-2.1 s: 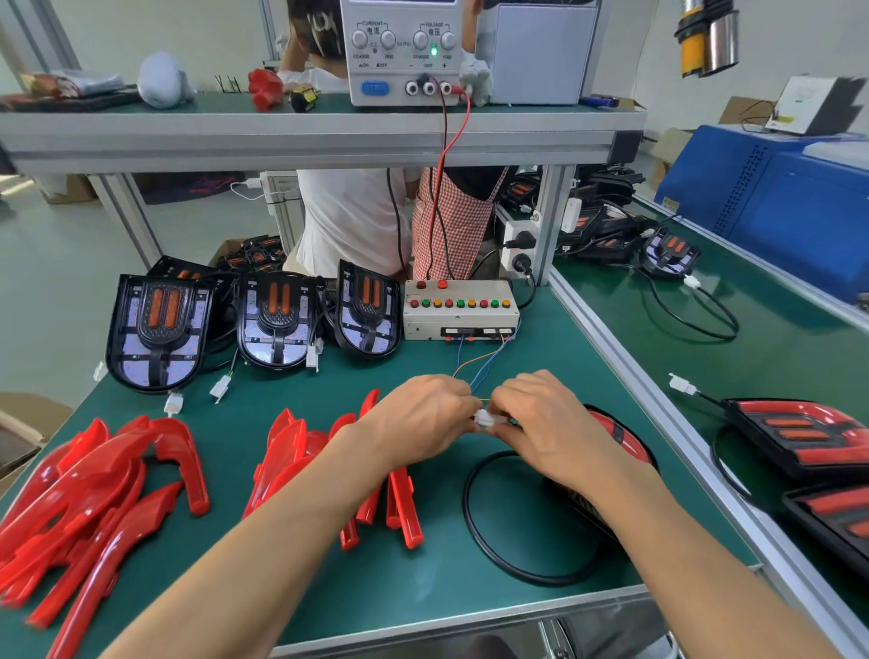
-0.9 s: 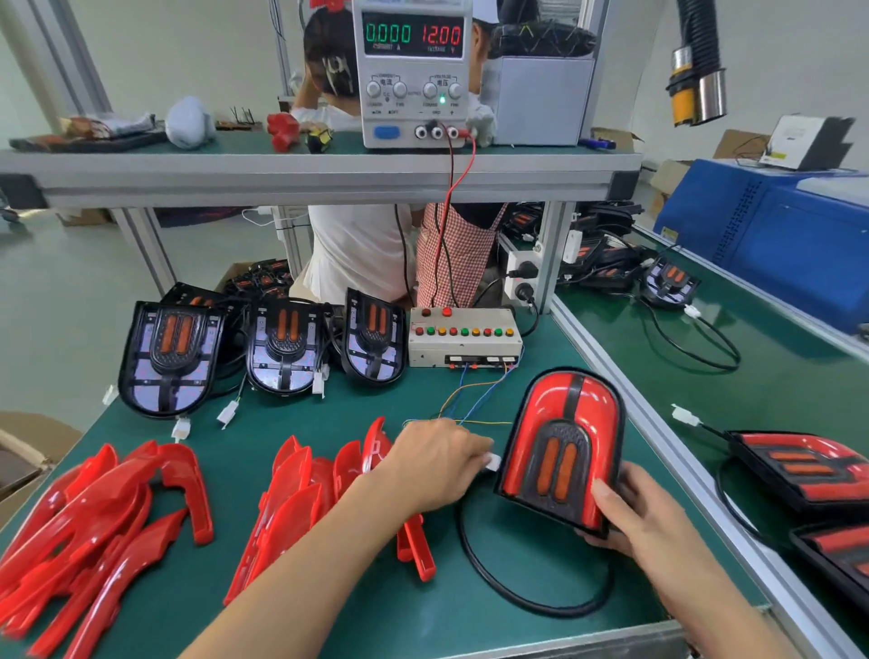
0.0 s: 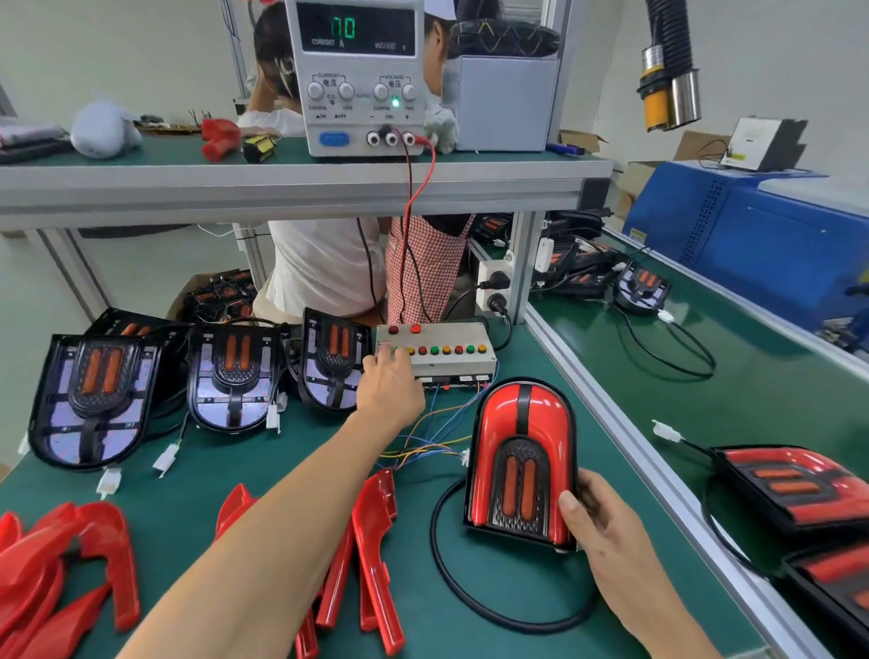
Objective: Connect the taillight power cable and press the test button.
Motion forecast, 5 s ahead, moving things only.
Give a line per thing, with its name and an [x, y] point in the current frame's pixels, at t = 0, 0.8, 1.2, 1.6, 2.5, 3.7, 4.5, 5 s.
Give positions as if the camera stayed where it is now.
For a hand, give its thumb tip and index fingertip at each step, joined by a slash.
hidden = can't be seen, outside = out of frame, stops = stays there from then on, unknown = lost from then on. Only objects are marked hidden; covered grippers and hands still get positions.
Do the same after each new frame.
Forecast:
assembled red and black taillight with cable: [523, 462] [528, 459] [528, 458] [529, 457] [530, 457] [530, 456] [555, 479] [555, 474]
white test connector with colored wires: [463, 457] [463, 457] [463, 457] [463, 457] [463, 457] [463, 457] [468, 470] [469, 474]
left hand: [415, 381]/[399, 355] [404, 389]/[400, 353] [401, 388]/[408, 348] [403, 386]/[407, 347] [434, 383]/[445, 346] [442, 388]/[465, 345] [459, 467]/[467, 457] [459, 470]/[465, 463]
right hand: [561, 499]/[547, 473] [571, 492]/[553, 471] [571, 491]/[552, 474] [570, 490]/[550, 472] [571, 489]/[551, 472] [572, 489]/[552, 471] [604, 487]/[603, 467] [533, 493]/[536, 475]

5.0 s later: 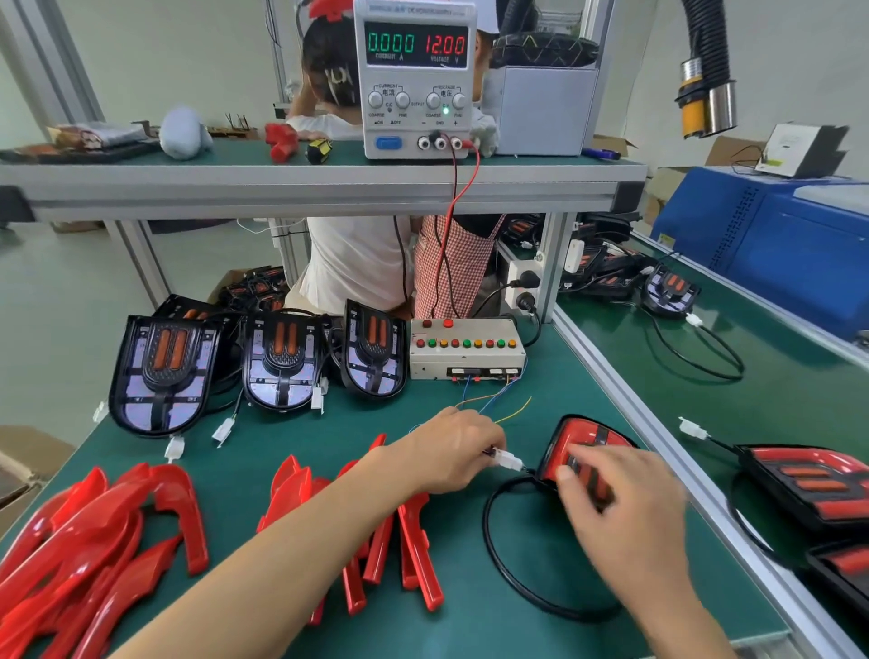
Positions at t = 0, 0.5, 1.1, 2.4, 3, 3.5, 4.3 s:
assembled red and black taillight with cable: [587, 455] [610, 454] [609, 454] [585, 481] [595, 508] [604, 522] outside
white test connector with colored wires: [501, 457] [492, 462] [484, 472] hidden hidden hidden hidden
left hand: [492, 452]/[497, 446] [493, 462]/[492, 444] [477, 470]/[479, 462] [525, 462]/[523, 466] [546, 490]/[543, 485] [573, 498]/[580, 486] [616, 529]/[645, 536]
right hand: [565, 471]/[567, 456] [491, 467]/[527, 471] [505, 489]/[539, 494] [612, 516]/[626, 534] [606, 551]/[593, 536] [623, 567]/[610, 536] outside

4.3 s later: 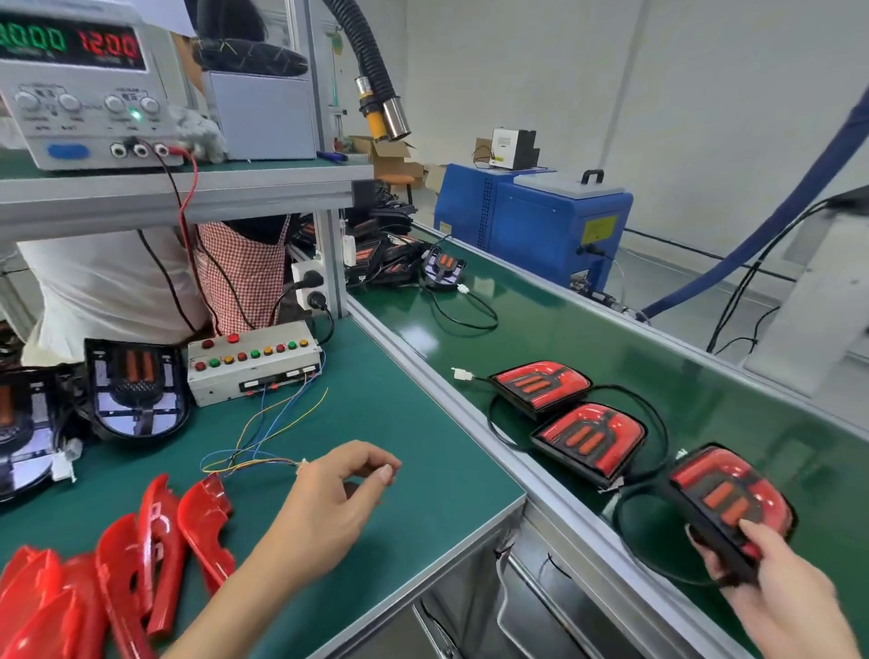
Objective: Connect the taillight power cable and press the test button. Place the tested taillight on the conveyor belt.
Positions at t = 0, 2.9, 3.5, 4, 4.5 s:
black taillight base with orange strips: hidden hidden hidden outside [91, 393]

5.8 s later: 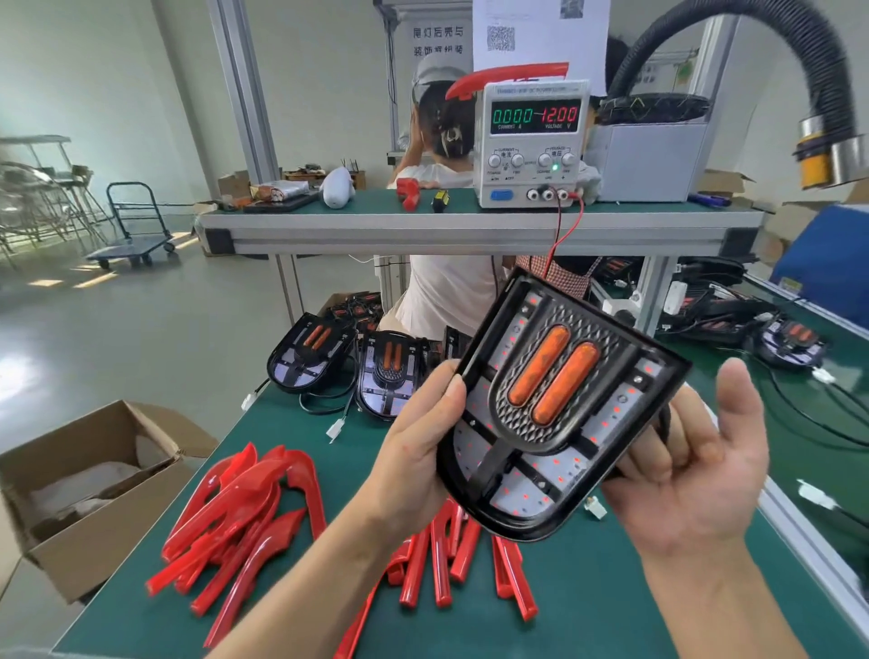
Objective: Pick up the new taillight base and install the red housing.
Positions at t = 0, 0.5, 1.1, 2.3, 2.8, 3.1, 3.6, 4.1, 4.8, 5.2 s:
black taillight base with orange strips: [554, 404] [614, 430] [551, 428] [643, 599] [625, 588] [623, 589] [631, 593] [665, 617] [616, 587] [617, 586]
curved red housing piece: [513, 568] [513, 568] [513, 568] [513, 568] [506, 523] [511, 502] [596, 524] [646, 547] [667, 568] [675, 589]
left hand: [474, 373]/[500, 359] [507, 380]/[524, 380] [478, 388]/[494, 397] [346, 487]/[348, 503] [509, 510]/[481, 527] [491, 494]/[475, 478] [597, 504]/[580, 515] [665, 530]/[617, 507] [672, 554]/[647, 539] [660, 535]/[647, 526]
right hand: [691, 357]/[691, 445] [767, 353]/[701, 407] [660, 475]/[648, 548] [659, 557]/[646, 576] [638, 539]/[619, 566] [662, 533]/[619, 555] [669, 532]/[608, 548] [676, 541]/[623, 555] [685, 545]/[626, 559] [679, 544]/[622, 551]

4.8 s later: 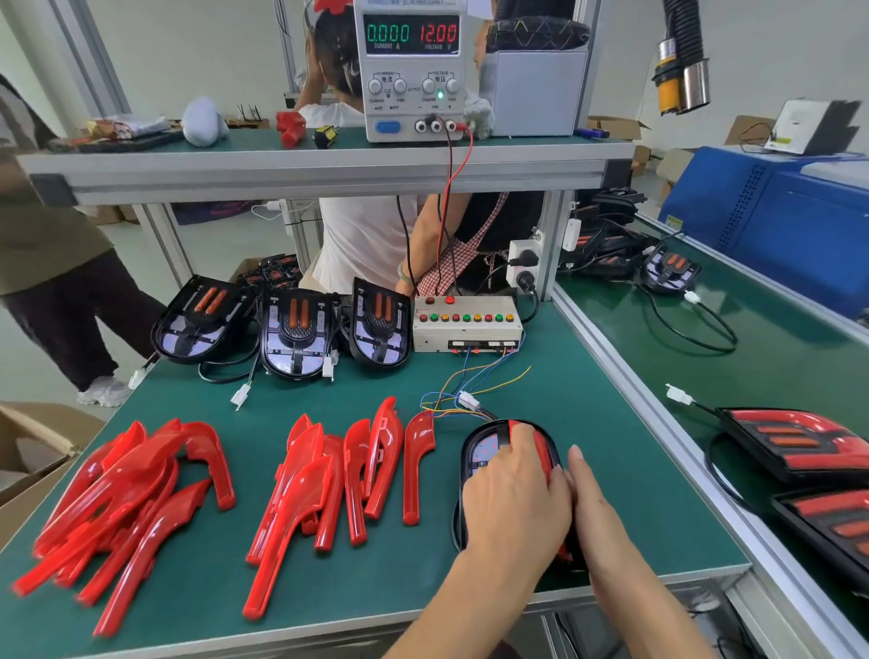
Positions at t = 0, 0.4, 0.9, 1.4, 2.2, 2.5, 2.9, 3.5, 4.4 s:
black taillight base with orange strips: [513, 496] [515, 495] [527, 503] [520, 510] [516, 509] [515, 509] [517, 509] [516, 509] [527, 483]
curved red housing piece: [546, 469] [552, 485] [537, 488] [539, 487] [548, 488] [545, 486] [544, 485] [545, 487] [547, 442]
left hand: [557, 458]/[536, 450] [546, 444]/[538, 439] [528, 445]/[512, 426] [521, 468]/[538, 427] [512, 454]/[521, 437] [521, 466]/[531, 417] [519, 463]/[537, 415] [515, 463]/[536, 429] [536, 439]/[526, 419]
right hand: [570, 450]/[521, 471] [565, 450]/[519, 465] [538, 456]/[515, 489] [553, 461]/[514, 480] [538, 470]/[517, 484] [530, 466]/[514, 480] [531, 467]/[515, 481] [535, 473]/[515, 481] [543, 459]/[521, 428]

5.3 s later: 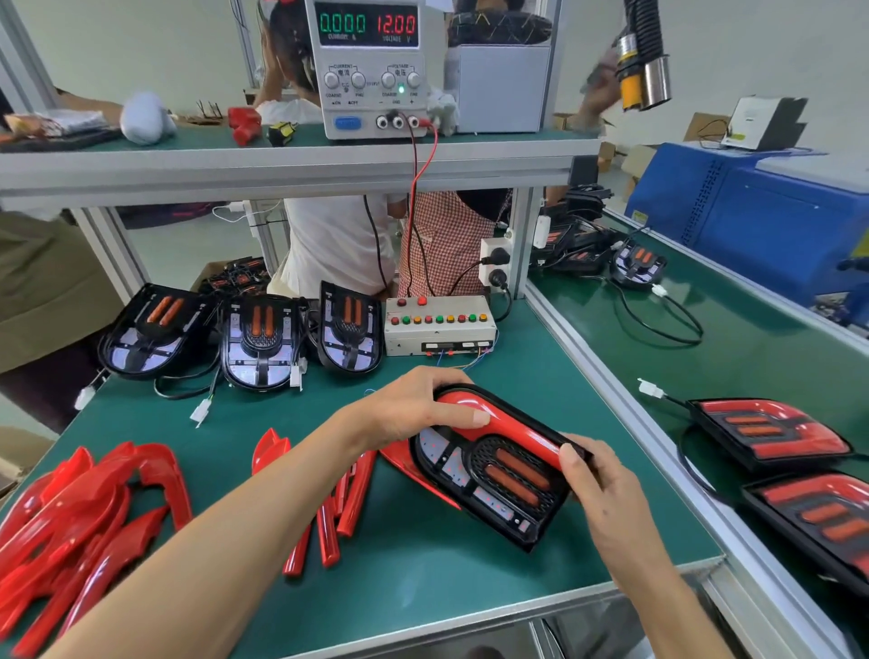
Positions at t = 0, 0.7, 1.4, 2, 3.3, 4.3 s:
black taillight base with orange strips: [498, 462] [497, 463] [502, 464] [510, 465] [508, 472] [513, 474]
left hand: [486, 416]/[482, 405] [485, 419]/[480, 405] [487, 415]/[485, 410] [491, 411]/[490, 409] [489, 405]/[493, 408] [491, 407]/[503, 416]
right hand: [560, 450]/[542, 440] [551, 454]/[544, 431] [562, 457]/[549, 429] [568, 462]/[552, 438] [490, 419]/[510, 427] [505, 417]/[515, 430]

